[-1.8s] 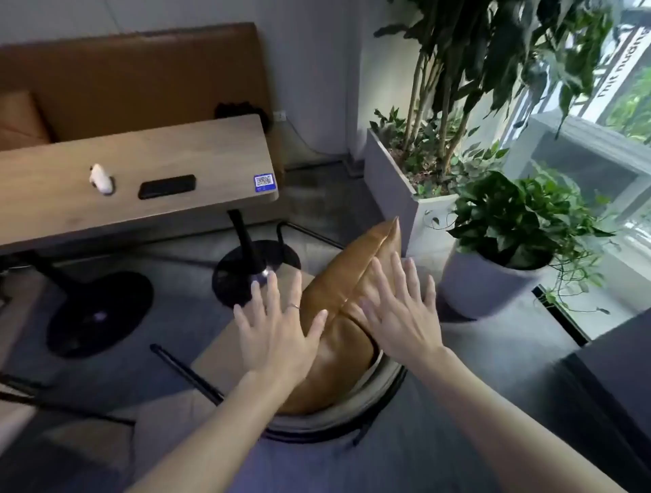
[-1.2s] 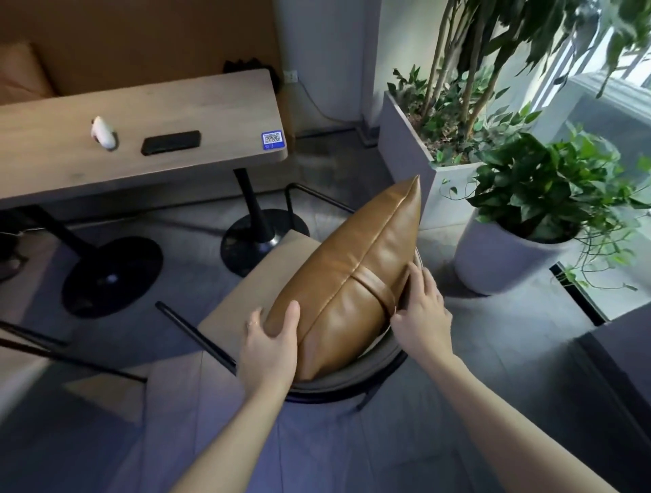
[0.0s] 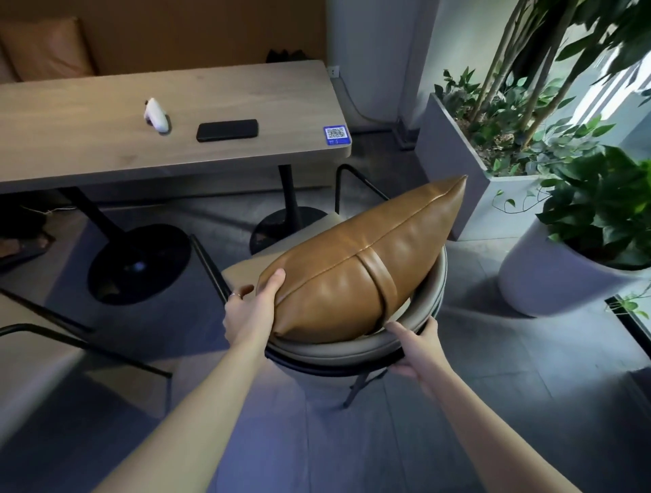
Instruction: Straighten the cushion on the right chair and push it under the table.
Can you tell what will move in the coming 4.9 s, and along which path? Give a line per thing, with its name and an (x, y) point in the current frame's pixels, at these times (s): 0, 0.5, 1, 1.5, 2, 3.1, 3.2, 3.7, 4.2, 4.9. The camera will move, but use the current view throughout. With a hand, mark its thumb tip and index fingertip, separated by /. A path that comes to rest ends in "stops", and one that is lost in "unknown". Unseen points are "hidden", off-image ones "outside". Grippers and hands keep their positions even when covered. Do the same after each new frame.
beige chair with black metal frame: (325, 300) (287, 281) (283, 277) (279, 288) (272, 289) (254, 296) (254, 296) (252, 296) (252, 296) (275, 296)
brown leather cushion: (358, 266) (299, 246) (275, 241) (258, 236) (255, 237) (243, 240) (243, 240) (242, 241) (240, 242) (253, 240)
left hand: (275, 266)/(253, 282) (214, 224)/(205, 236) (187, 209)/(165, 195) (359, 241)/(343, 185) (364, 230)/(354, 183) (347, 234)/(338, 189) (348, 234)/(339, 189) (349, 236)/(340, 189) (346, 239)/(338, 192) (304, 232)/(293, 199)
right hand: (384, 322)/(411, 313) (300, 297)/(347, 301) (266, 295)/(315, 299) (353, 264)/(390, 260) (337, 256)/(359, 251) (325, 270)/(359, 255) (322, 269)/(358, 256) (321, 268)/(359, 253) (321, 269)/(359, 258) (329, 257)/(343, 247)

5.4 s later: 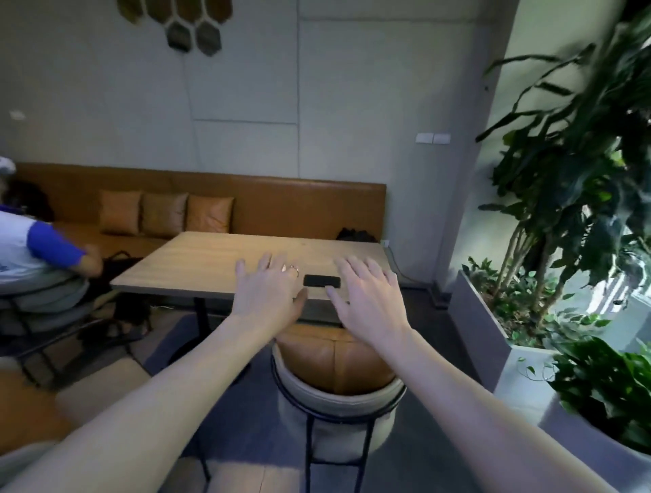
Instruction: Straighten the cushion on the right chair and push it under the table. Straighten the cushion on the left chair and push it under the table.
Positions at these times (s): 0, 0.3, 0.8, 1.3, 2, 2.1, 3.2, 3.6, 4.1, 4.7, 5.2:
beige chair with black metal frame: (71, 417) (71, 417) (71, 417) (71, 417) (71, 417) (71, 417) (127, 442) (133, 440) (140, 431) (177, 413) (186, 405)
tan leather cushion: (25, 417) (25, 417) (25, 417) (25, 417) (25, 417) (25, 417) outside outside outside (90, 369) (108, 362)
left hand: (308, 284)/(302, 259) (111, 208)/(96, 132) outside outside outside outside outside outside outside (67, 346)/(26, 376) (69, 343)/(38, 373)
right hand: (328, 283)/(337, 256) (151, 234)/(177, 164) outside outside outside outside outside (12, 454)/(49, 457) (55, 430)/(92, 428) (165, 364)/(188, 360) (160, 368)/(179, 370)

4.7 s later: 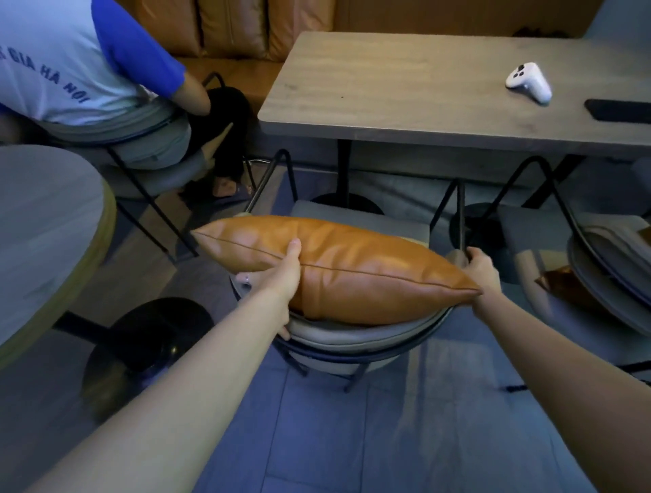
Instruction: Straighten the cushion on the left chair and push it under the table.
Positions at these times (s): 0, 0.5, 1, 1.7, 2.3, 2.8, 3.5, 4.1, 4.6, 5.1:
beige chair with black metal frame: (346, 290) (359, 282) (366, 282) (357, 291) (352, 272) (354, 273) (355, 275) (359, 275) (368, 278) (367, 275)
tan leather cushion: (336, 270) (363, 261) (369, 263) (347, 270) (333, 241) (342, 238) (337, 242) (342, 241) (344, 237) (345, 236)
left hand: (295, 235)/(237, 278) (304, 232)/(254, 274) (285, 226)/(260, 247) (250, 244)/(239, 257) (241, 208)/(236, 228) (248, 212)/(242, 232) (242, 215)/(239, 232) (248, 213)/(244, 230) (252, 208)/(254, 225) (252, 209)/(245, 228)
right hand: (443, 262)/(464, 253) (468, 274)/(472, 272) (357, 314)/(410, 336) (318, 314)/(374, 332) (310, 281)/(366, 302) (274, 307)/(282, 296) (244, 274)/(272, 283) (250, 280)/(276, 282) (274, 293)/(287, 286) (274, 293)/(287, 285)

